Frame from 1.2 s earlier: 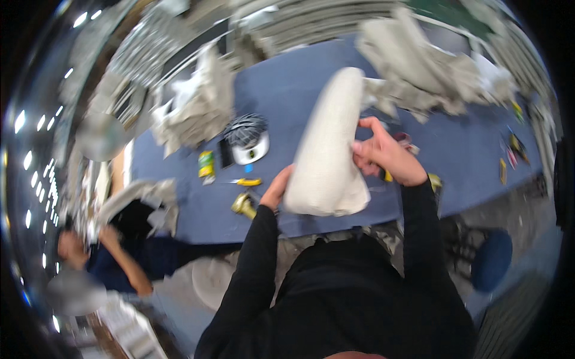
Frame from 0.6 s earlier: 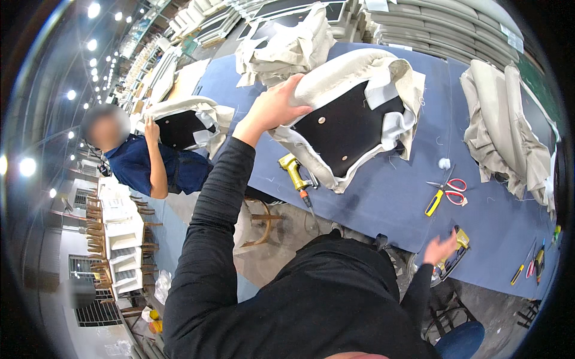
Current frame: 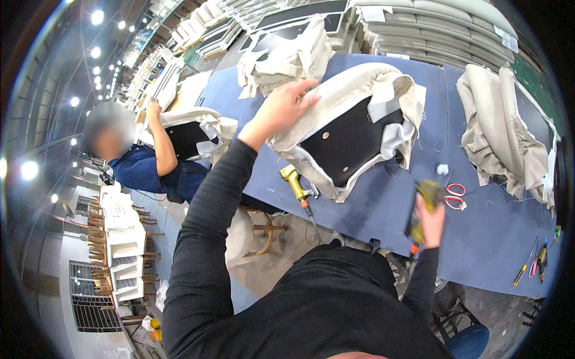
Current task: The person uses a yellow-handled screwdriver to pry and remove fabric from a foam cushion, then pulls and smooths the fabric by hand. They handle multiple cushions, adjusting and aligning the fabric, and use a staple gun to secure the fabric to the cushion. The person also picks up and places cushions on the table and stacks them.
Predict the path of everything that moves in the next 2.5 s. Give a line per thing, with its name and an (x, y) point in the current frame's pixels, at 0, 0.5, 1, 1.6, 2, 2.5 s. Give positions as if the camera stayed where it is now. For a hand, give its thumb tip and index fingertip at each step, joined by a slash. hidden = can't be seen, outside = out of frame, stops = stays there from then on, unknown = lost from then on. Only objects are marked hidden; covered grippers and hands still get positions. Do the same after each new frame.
beige fabric-covered cushion with black base: (350, 130) (352, 121) (343, 128) (348, 122) (353, 118) (352, 117)
yellow and black staple gun: (426, 206) (343, 139) (326, 150) (340, 146) (346, 133) (336, 135)
left hand: (317, 99)/(314, 82) (313, 90)/(306, 86) (310, 97)/(310, 86) (309, 118)/(314, 88) (312, 124)/(319, 89) (307, 130)/(319, 90)
right hand: (418, 202)/(426, 196) (327, 148)/(335, 124) (327, 154)/(332, 135) (333, 158)/(335, 135) (333, 148)/(338, 121) (325, 153)/(327, 125)

